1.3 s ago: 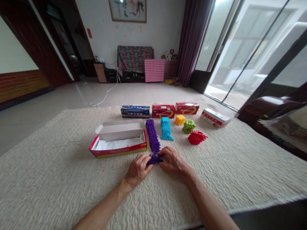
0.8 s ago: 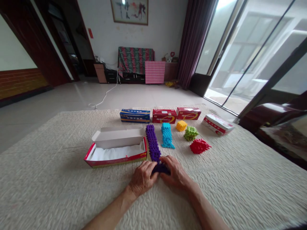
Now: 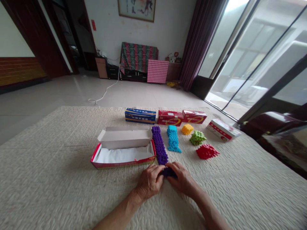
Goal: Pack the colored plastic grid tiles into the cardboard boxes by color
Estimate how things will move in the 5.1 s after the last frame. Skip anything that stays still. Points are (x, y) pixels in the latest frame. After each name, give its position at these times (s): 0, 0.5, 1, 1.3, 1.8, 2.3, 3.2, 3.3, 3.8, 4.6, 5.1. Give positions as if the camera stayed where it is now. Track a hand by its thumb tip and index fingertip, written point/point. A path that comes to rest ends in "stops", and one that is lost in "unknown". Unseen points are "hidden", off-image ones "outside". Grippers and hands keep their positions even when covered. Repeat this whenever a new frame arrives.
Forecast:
bunch of purple triangular tiles: (168, 172) (177, 169) hidden hidden hidden (159, 160) stops
purple window grid tile: hidden hidden hidden hidden (169, 159) (116, 151) (113, 157) stops
purple window grid tile: hidden hidden hidden hidden hidden hidden hidden hidden hidden (165, 156) (116, 150)
left hand: (161, 175)/(166, 167) (160, 172)/(165, 167) (126, 144)/(130, 138) (110, 139)/(113, 135) (107, 138)/(110, 136) stops
right hand: (169, 176)/(165, 167) (180, 173)/(176, 162) (165, 163)/(162, 152) (165, 165)/(161, 152) (166, 161)/(165, 150) (117, 156)/(115, 148) (122, 146)/(120, 145) (137, 138)/(136, 140) (164, 160)/(160, 150) (165, 159)/(163, 150) (118, 157)/(115, 147)

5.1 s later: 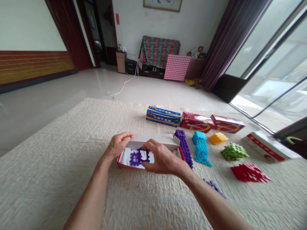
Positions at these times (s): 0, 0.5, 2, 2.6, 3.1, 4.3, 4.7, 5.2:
purple window grid tile: (143, 155) (135, 159) (136, 158) (136, 158) hidden hidden hidden hidden
purple square frame tile: hidden hidden (189, 165) (179, 154) (135, 158) stops
right hand: (146, 163)/(142, 151) (137, 165)/(135, 155) (191, 162)/(187, 159) (183, 150)/(180, 148) (140, 151)/(141, 155) (192, 162)/(188, 158) (193, 163)/(189, 159) (196, 161)/(194, 160)

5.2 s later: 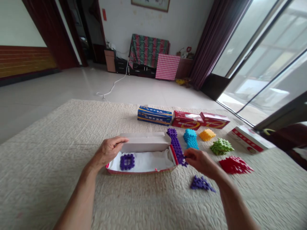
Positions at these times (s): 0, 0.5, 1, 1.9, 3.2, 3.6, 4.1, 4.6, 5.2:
purple window grid tile: (184, 160) (141, 162) (142, 161) (141, 162) (141, 162) hidden hidden hidden hidden
purple square frame tile: hidden hidden hidden (180, 157) (146, 157) (143, 160) stops
right hand: (188, 159)/(186, 158) (147, 156)/(140, 159) (147, 155)/(144, 155) (182, 161)/(179, 150) (152, 152)/(148, 152) (148, 154)/(143, 156) (171, 144)/(167, 144) (179, 158)/(177, 146) (187, 154)/(185, 152)

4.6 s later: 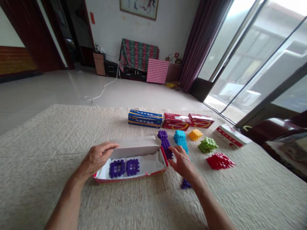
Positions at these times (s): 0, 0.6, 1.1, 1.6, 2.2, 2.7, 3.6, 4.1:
solid purple square tile: (169, 154) (172, 155) (138, 163) (138, 163) (145, 162) stops
right hand: (170, 159)/(168, 148) (177, 155)/(175, 153) (144, 158)/(140, 157) (144, 156)/(140, 158) (150, 155)/(144, 158) (150, 157)/(147, 158) (174, 143)/(172, 146) (170, 154)/(165, 147)

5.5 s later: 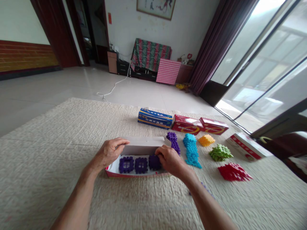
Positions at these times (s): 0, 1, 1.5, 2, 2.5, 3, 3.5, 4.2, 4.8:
purple square grid tile: hidden hidden (177, 152) (178, 155) (178, 154) (178, 153) (177, 147) (134, 162) (141, 163)
right hand: (161, 155)/(156, 157) (179, 154)/(174, 146) (179, 156)/(175, 148) (177, 157)/(178, 154) (176, 156)/(178, 154) (176, 157)/(177, 155) (183, 149)/(182, 146) (140, 157)/(137, 159) (146, 156)/(143, 158)

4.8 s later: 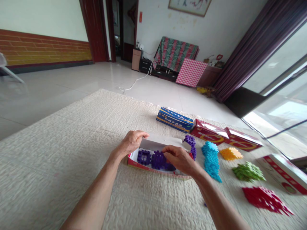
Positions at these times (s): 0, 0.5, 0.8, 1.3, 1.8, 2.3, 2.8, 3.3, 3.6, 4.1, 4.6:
purple square frame tile: hidden hidden hidden hidden (193, 152) (193, 154) (205, 151) (171, 162) stops
right hand: (165, 154)/(161, 155) (166, 154)/(163, 158) (165, 155)/(161, 158) (196, 146)/(192, 145) (194, 157)/(193, 148) (196, 157)/(193, 150) (210, 153)/(210, 150) (181, 160)/(175, 159) (181, 160)/(174, 160) (181, 159)/(177, 160) (203, 155)/(198, 150)

